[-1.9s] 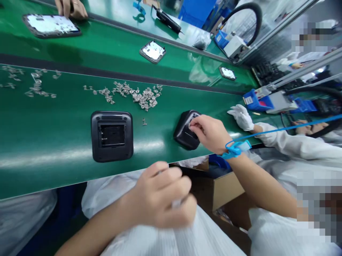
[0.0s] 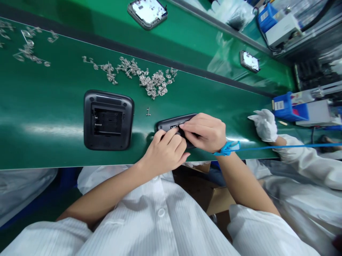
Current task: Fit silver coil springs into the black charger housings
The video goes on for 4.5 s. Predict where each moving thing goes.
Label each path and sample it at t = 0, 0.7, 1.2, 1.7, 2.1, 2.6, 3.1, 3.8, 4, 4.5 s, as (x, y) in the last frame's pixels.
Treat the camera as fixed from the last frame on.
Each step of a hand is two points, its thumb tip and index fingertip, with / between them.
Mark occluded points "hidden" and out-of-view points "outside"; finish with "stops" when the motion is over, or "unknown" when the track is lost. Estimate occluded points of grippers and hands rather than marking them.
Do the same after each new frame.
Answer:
black charger housing: (178, 132) (164, 142) (151, 135) (113, 124) (67, 112) (56, 114) stops
black charger housing: (108, 121) (108, 121) (108, 121) (54, 113) outside hidden hidden hidden hidden hidden
left hand: (187, 152)/(183, 142) (168, 174)/(168, 153) (166, 166)/(153, 143) (137, 150)/(114, 128) (116, 130)/(86, 113) (153, 110)/(156, 110) (156, 111)/(156, 117) (148, 108)/(150, 114) (147, 109)/(150, 114) (151, 107)/(153, 111)
right hand: (186, 131)/(178, 131) (163, 109)/(160, 108) (161, 104)/(157, 105) (159, 107)/(157, 106) (159, 106)/(156, 106) (160, 106)/(159, 109) (158, 107)/(160, 112) (155, 111)/(156, 113) stops

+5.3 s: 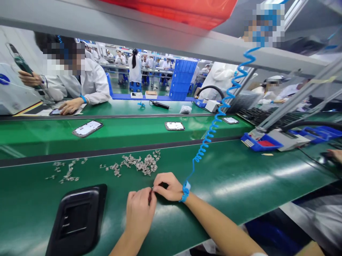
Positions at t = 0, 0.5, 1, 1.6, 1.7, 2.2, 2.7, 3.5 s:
left hand: (151, 191)/(153, 193) (153, 192)/(154, 198) (151, 192)/(153, 195) (172, 163)/(173, 165) (172, 164)/(174, 167) (178, 171)/(179, 173) (177, 173)/(180, 174) (177, 175)/(180, 177)
right hand: (153, 189)/(155, 191) (151, 187)/(151, 188) (151, 194)/(148, 186) (173, 159)/(172, 161) (173, 157)/(174, 160) (170, 143)/(171, 144) (165, 149)/(169, 141) (164, 148)/(167, 144)

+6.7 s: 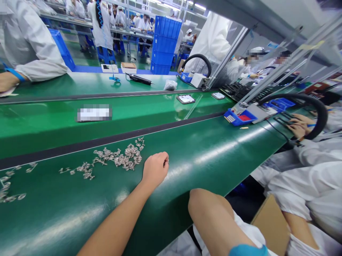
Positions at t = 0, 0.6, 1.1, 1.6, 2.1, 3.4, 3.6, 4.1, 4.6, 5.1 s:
small tangle of silver coil springs: hidden hidden hidden hidden hidden hidden hidden (142, 143) (147, 143) (150, 141)
left hand: (163, 161)/(167, 163) (164, 162)/(167, 163) (165, 160)/(168, 160) (165, 157)/(169, 156) (165, 158)/(169, 159) (166, 159)/(166, 161) (162, 155)/(161, 154) (143, 144)/(141, 140) (146, 143)/(144, 143) (149, 145)/(148, 144)

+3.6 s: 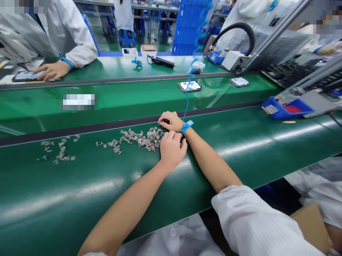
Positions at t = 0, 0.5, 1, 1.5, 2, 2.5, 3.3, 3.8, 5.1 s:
small tangle of silver coil springs: hidden (164, 126) (169, 126) (171, 125) (173, 125) (174, 125) (173, 126) (179, 120) (171, 129)
left hand: (182, 139)/(182, 139) (165, 127)/(163, 124) (168, 126)/(166, 126) (170, 129)/(170, 128) (172, 129)/(171, 127) (173, 128)/(171, 127) (173, 129)/(169, 128) (174, 135)/(182, 130) (172, 134)/(173, 127)
right hand: (161, 123)/(158, 124) (166, 128)/(164, 123) (172, 127)/(173, 122) (175, 121)/(175, 119) (177, 120)/(174, 121) (177, 121)/(177, 121) (175, 123)/(177, 126) (182, 116)/(182, 121) (172, 127)/(172, 127)

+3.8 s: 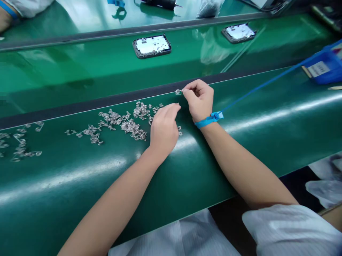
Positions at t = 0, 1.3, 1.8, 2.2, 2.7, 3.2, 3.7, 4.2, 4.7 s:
small tangle of silver coil springs: (178, 92) (167, 107) (168, 101) (167, 103) (175, 107) (176, 102) (175, 105) (174, 109) (165, 107)
left hand: (171, 116)/(183, 108) (169, 114)/(170, 103) (162, 105)/(168, 105) (162, 101)/(167, 110) (170, 105)/(174, 118) (177, 104)/(177, 110) (171, 101)/(174, 105) (169, 104)/(174, 103) (160, 98)/(161, 98)
right hand: (183, 86)/(184, 93) (169, 104)/(168, 104) (169, 105)/(169, 98) (173, 103)/(165, 100) (184, 92)/(177, 107) (182, 95)/(175, 100) (181, 93)/(178, 105) (174, 96)/(182, 116) (164, 114)/(166, 107)

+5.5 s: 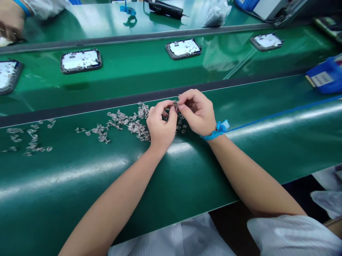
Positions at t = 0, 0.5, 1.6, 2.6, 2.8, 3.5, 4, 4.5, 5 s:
left hand: (173, 107)/(175, 104) (170, 107)/(173, 106) (173, 104)/(172, 107) (171, 105)/(174, 108) (171, 105)/(173, 107) (173, 106)/(169, 102) (178, 112)/(178, 107) (176, 110)/(178, 106) (174, 108)/(176, 100)
right hand: (180, 105)/(180, 104) (174, 111)/(178, 105) (175, 110)/(178, 102) (177, 111)/(180, 109) (180, 111)/(179, 109) (178, 107)/(175, 102) (187, 97)/(187, 96) (187, 97)/(188, 98) (184, 102)/(176, 101)

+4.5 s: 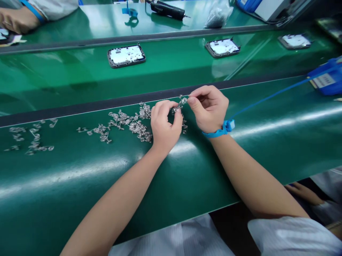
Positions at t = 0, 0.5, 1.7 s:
right hand: (189, 98)/(190, 98) (185, 103)/(178, 102) (189, 103)/(179, 106)

